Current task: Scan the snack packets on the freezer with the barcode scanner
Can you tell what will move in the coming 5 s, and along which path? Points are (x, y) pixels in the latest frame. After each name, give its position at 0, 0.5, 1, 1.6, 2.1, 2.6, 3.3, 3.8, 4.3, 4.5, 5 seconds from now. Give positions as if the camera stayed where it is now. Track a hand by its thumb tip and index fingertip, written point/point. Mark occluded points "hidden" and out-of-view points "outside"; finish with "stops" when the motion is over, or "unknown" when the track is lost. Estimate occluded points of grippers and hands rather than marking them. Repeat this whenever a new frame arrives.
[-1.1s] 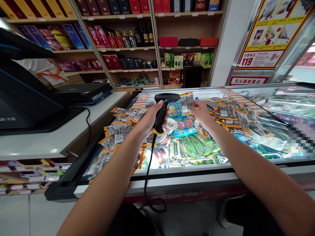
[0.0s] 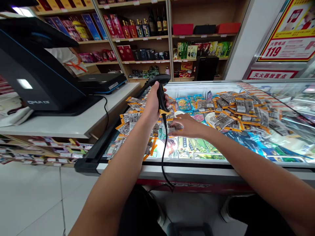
black barcode scanner: (160, 90) (178, 98) (185, 104) (168, 93) (163, 92) (164, 92) (161, 91) (147, 88) (153, 89) (167, 91) (189, 105)
orange-edged snack packet: (171, 126) (196, 105) (199, 104) (211, 101) hidden hidden hidden hidden hidden hidden hidden
orange-edged snack packet: hidden hidden hidden hidden hidden hidden hidden (168, 104) (171, 103) (189, 98) (211, 93)
pile of orange-edged snack packets: (237, 110) (237, 110) (237, 110) (237, 110) (243, 110) (253, 110) (256, 110) stops
left hand: (157, 78)/(167, 90) (182, 92)/(181, 103) (190, 100)/(188, 109) (168, 83)/(173, 95) (161, 80)/(168, 92) (162, 80)/(168, 92) (158, 79)/(165, 91) (141, 75)/(154, 86) (150, 78)/(158, 90) (170, 84)/(172, 96) (192, 106)/(188, 117)
right hand: (171, 136)/(173, 128) (193, 114)/(193, 95) (197, 111)/(199, 93) (209, 103)/(220, 92) (225, 101)/(237, 94) (193, 102)/(197, 93) (206, 104)/(209, 98) (169, 105)/(174, 103) (174, 104)/(177, 101) (194, 94)/(196, 94) (216, 88)/(216, 90)

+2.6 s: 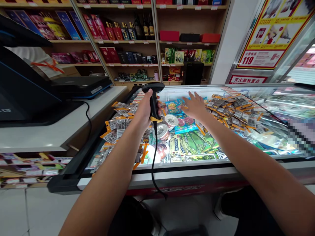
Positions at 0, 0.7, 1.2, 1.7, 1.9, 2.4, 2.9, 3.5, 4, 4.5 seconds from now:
black barcode scanner: (154, 98) (150, 97) (135, 95) (142, 95) (156, 97) (179, 111) (163, 99) (146, 96) (169, 105) (179, 112)
orange-edged snack packet: hidden hidden (158, 109) (162, 108) (179, 103) (199, 98) (207, 103) hidden hidden hidden
orange-edged snack packet: hidden hidden hidden hidden hidden hidden hidden (164, 117) (185, 109) (195, 100)
left hand: (151, 86)/(158, 98) (147, 85)/(155, 97) (129, 82)/(143, 92) (139, 84)/(147, 96) (159, 90)/(161, 102) (182, 111)/(178, 122) (162, 92)/(168, 102) (144, 85)/(151, 96) (173, 102)/(170, 112) (181, 113)/(175, 120)
right hand: (183, 106)/(186, 98) (195, 108)/(197, 102) (160, 110)/(165, 108) (164, 109)/(167, 106) (183, 99)/(185, 99) (203, 93)/(203, 95) (208, 98)/(210, 94) (166, 116)/(169, 115) (185, 108)/(188, 103) (191, 99)/(193, 93)

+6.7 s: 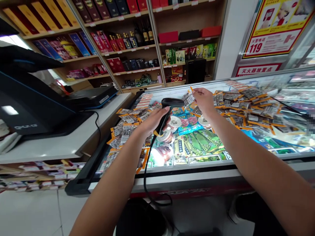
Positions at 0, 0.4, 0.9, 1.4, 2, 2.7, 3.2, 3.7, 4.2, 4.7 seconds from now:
black barcode scanner: (168, 111) (174, 113) (157, 103) (136, 99) (155, 104) (167, 110) (135, 100) (138, 101) (166, 110) (170, 115)
orange-edged snack packet: (188, 98) (194, 98) (202, 106) hidden hidden hidden hidden hidden hidden hidden
orange-edged snack packet: hidden hidden hidden (148, 140) (180, 109) (187, 104) hidden hidden hidden hidden
orange-edged snack packet: hidden hidden hidden hidden hidden hidden hidden (141, 154) (189, 102) (189, 101)
left hand: (171, 107)/(170, 117) (176, 117)/(172, 124) (157, 96)/(162, 107) (127, 90)/(141, 100) (157, 99)/(159, 107) (170, 108)/(168, 116) (128, 92)/(140, 101) (131, 92)/(143, 101) (168, 112)/(165, 119) (172, 118)/(168, 125)
right hand: (192, 92)/(192, 92) (199, 89)/(198, 90) (205, 95)/(206, 93) (145, 146)/(150, 133) (179, 117)/(184, 104) (187, 112)/(191, 98) (161, 132)/(163, 128) (145, 156)/(147, 151) (191, 93)/(188, 96) (193, 91)/(190, 95)

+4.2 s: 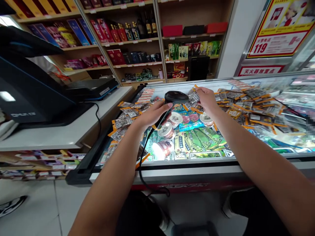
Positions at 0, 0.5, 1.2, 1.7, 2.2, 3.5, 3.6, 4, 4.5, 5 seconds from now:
black barcode scanner: (171, 104) (175, 109) (143, 89) (144, 86) (151, 93) (173, 99) (173, 99) (140, 90) (136, 91) (146, 94)
orange-edged snack packet: hidden hidden (139, 155) (142, 150) hidden (195, 95) (194, 95) (198, 105) hidden hidden
left hand: (173, 105)/(170, 113) (177, 111)/(172, 119) (135, 81)/(151, 90) (134, 77)/(154, 90) (149, 86)/(158, 98) (173, 103)/(171, 110) (173, 103)/(172, 109) (140, 85)/(146, 95) (136, 83)/(141, 93) (150, 90)/(150, 98)
right hand: (196, 89)/(192, 91) (198, 87)/(195, 91) (157, 129)/(159, 130) (138, 160)/(143, 141) unknown

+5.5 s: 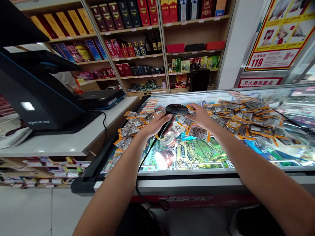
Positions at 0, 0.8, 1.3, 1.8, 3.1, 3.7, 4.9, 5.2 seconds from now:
black barcode scanner: (172, 115) (147, 108) (147, 108) (174, 117) (146, 109) (155, 106) (146, 102) (128, 102)
orange-edged snack packet: hidden hidden (163, 120) (197, 106) hidden hidden hidden hidden
orange-edged snack packet: hidden hidden hidden hidden (163, 115) (175, 107) hidden hidden
left hand: (173, 116)/(171, 122) (149, 100)/(150, 107) (152, 103)/(152, 110) (176, 119)/(173, 124) (150, 104)/(151, 112) (159, 106)/(159, 112) (144, 97)/(151, 105) (132, 98)/(135, 105)
right hand: (187, 116)/(187, 106) (176, 120)/(177, 114) (163, 126)/(166, 108) (194, 107)/(200, 98) (161, 112)/(168, 112) (173, 111)/(178, 102) (206, 108)/(213, 96) (168, 117)/(168, 112)

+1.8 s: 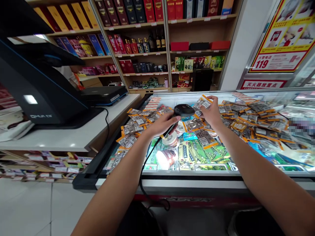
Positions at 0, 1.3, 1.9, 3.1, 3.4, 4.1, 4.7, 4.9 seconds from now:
black barcode scanner: (179, 115) (151, 106) (161, 103) (152, 99) (133, 98) (146, 102) (176, 115) (178, 116)
orange-edged snack packet: hidden (166, 113) (179, 105) hidden hidden hidden hidden hidden
orange-edged snack packet: hidden hidden hidden hidden hidden (171, 113) (196, 107) (197, 106)
left hand: (182, 117)/(178, 123) (154, 101)/(155, 109) (165, 103)/(164, 110) (150, 93)/(157, 102) (137, 94)/(140, 102) (149, 98)/(151, 106) (176, 123)/(170, 126) (178, 124)/(173, 127)
right hand: (199, 106)/(206, 97) (165, 110)/(171, 110) (178, 109)/(183, 100) (212, 108)/(219, 96) (173, 115)/(173, 110) (168, 118)/(173, 109) (198, 102)/(200, 100) (199, 101)/(200, 98)

